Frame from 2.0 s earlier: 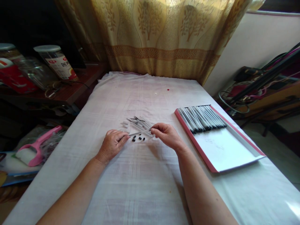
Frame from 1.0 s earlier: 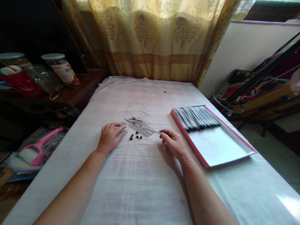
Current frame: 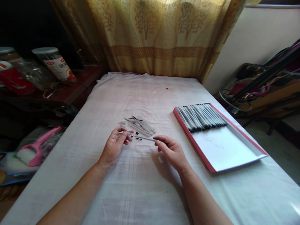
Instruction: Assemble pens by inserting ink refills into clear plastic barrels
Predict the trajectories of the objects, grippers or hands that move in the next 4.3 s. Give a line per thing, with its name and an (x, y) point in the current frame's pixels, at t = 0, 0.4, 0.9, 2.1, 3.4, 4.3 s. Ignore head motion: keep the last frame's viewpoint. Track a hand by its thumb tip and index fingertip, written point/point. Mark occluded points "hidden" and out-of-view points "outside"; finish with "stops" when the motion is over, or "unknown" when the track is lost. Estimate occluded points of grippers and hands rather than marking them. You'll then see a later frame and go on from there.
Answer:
clear plastic pen barrel: (145, 138) (142, 139) (142, 139) (195, 118) hidden hidden
left hand: (128, 131)/(126, 131) (133, 134)/(131, 133) (135, 136)/(137, 135) (130, 134)/(129, 128) (123, 136)/(124, 132) (123, 134)/(125, 127)
right hand: (157, 142)/(152, 139) (154, 142)/(149, 140) (151, 143)/(147, 143) (195, 119)/(195, 118) (156, 136)/(154, 136) (153, 122)/(151, 122)

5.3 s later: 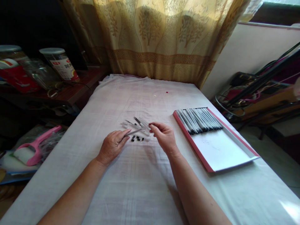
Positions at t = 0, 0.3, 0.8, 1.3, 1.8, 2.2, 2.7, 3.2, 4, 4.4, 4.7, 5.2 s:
clear plastic pen barrel: (133, 132) (129, 132) (131, 134) (135, 137) (135, 137) (135, 138) (136, 139) (136, 138) (138, 138) (141, 136) (144, 137) (151, 139)
black pen end plug: hidden hidden hidden (149, 134) (149, 135) (149, 136) (149, 138) (149, 138) (153, 135) (155, 135) (159, 135) (165, 140)
left hand: (129, 137)/(131, 130) (128, 136)/(131, 130) (129, 137)/(132, 132) (132, 140)/(135, 135) (132, 141)/(136, 136) (132, 141)/(136, 136) (132, 141)/(137, 137) (132, 141)/(136, 137) (134, 140)/(133, 136) (133, 138)/(130, 137) (134, 139)/(133, 141) (141, 138)/(139, 142)
right hand: (151, 125)/(149, 125) (146, 130)/(143, 122) (146, 138)/(143, 137) (149, 136)/(146, 134) (149, 137)/(147, 133) (149, 138)/(148, 138) (151, 139)/(149, 140) (150, 140)/(149, 137) (153, 137)/(151, 137) (156, 136)/(155, 136) (160, 136)/(159, 136) (166, 140)/(165, 142)

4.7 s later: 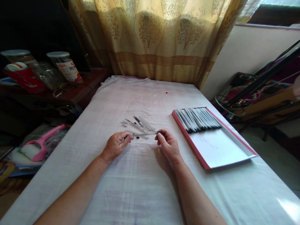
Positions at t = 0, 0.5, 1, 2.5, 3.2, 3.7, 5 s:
clear plastic pen barrel: (142, 134) (149, 137) (153, 137) (159, 134) (154, 141) (150, 143) (202, 115)
black pen end plug: (157, 133) (163, 138) hidden hidden hidden hidden hidden
small clear pen tip cap: hidden hidden hidden (141, 129) (144, 136) (141, 140) hidden
left hand: (133, 136)/(132, 139) (139, 136)/(138, 140) (146, 137)/(145, 136) (143, 131)/(143, 130) (146, 138)/(146, 137) (145, 140)/(143, 139) (142, 134)/(141, 133)
right hand: (158, 133)/(157, 133) (163, 137)/(162, 139) (166, 138)/(163, 135) (169, 137)/(166, 137) (162, 146)/(159, 145) (158, 147)/(154, 148) (204, 117)/(202, 116)

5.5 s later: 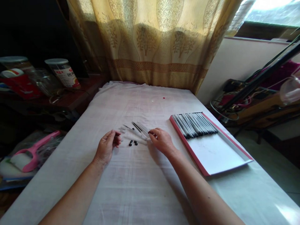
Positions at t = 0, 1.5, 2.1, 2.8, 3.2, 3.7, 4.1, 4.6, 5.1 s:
clear plastic pen barrel: hidden (123, 129) (124, 132) (124, 132) (124, 132) (125, 134) (122, 127) (122, 127) (131, 137)
thin ink refill: (131, 129) (134, 131) (135, 127) (150, 126) (150, 125) (146, 128) hidden hidden hidden
left hand: (117, 131)/(119, 135) (119, 135)/(120, 132) (119, 135)/(122, 132) (118, 134)/(121, 132) (118, 134)/(121, 132) (120, 136)/(123, 134) (117, 133)/(118, 131) (118, 133)/(119, 131) (125, 138)/(127, 137)
right hand: (150, 134)/(147, 134) (147, 137)/(145, 137) (147, 133)/(145, 134) (162, 125)/(162, 125) (163, 124)/(163, 124) (158, 125)/(158, 125) (143, 131)/(141, 125) (139, 132)/(136, 128) (147, 143)/(145, 135)

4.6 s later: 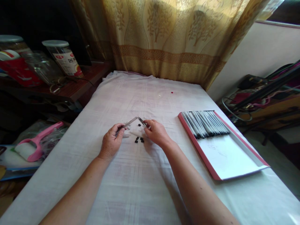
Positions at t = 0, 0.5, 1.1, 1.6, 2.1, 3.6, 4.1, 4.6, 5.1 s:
clear plastic pen barrel: (128, 122) (137, 133) (133, 127) (131, 124) (138, 133) (144, 139) stops
black pen end plug: (139, 125) (139, 125) (139, 125) (147, 127) (158, 131) (157, 140) (157, 140) (159, 138) (160, 138)
left hand: (123, 129)/(124, 126) (132, 135)/(134, 133) (128, 132)/(129, 129) (125, 130)/(125, 127) (132, 135)/(134, 133) (138, 141)/(139, 138) (138, 141)/(139, 138) (138, 139)/(136, 140) (137, 139)/(136, 138)
right hand: (146, 128)/(142, 124) (155, 141)/(153, 132) (156, 138)/(152, 135) (140, 125)/(138, 123) (156, 131)/(155, 132) (157, 142)/(155, 138) (157, 142)/(155, 141) (160, 140)/(159, 138) (161, 139)/(160, 137)

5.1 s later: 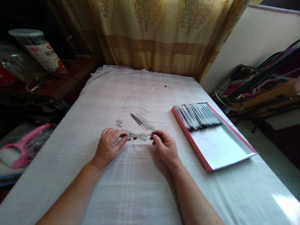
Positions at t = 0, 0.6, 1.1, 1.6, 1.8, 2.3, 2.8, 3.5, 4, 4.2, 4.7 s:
clear plastic pen barrel: (137, 135) (137, 135) (137, 135) (135, 135) (146, 127) (142, 131) (135, 135) (134, 136) (137, 138) (136, 138) (178, 112)
small clear pen tip cap: hidden hidden hidden hidden (118, 134) (117, 127) (120, 130) (121, 131) (125, 135) (125, 135) hidden
left hand: (129, 137)/(127, 136) (129, 137)/(127, 134) (128, 137)/(126, 135) (127, 138)/(125, 132) (119, 134)/(115, 130) (118, 129)/(118, 125) (121, 128)/(119, 128) (125, 131)/(125, 128) (129, 133)/(129, 133) (130, 134)/(129, 134) (125, 131)/(122, 122)
right hand: (153, 135)/(152, 133) (153, 135)/(153, 133) (152, 135)/(152, 135) (148, 140)/(146, 136) (157, 133)/(154, 133) (152, 136)/(149, 133) (148, 140)/(143, 138) (145, 142)/(140, 138) (146, 142)/(141, 140) (146, 142)/(141, 140) (185, 119)/(183, 116)

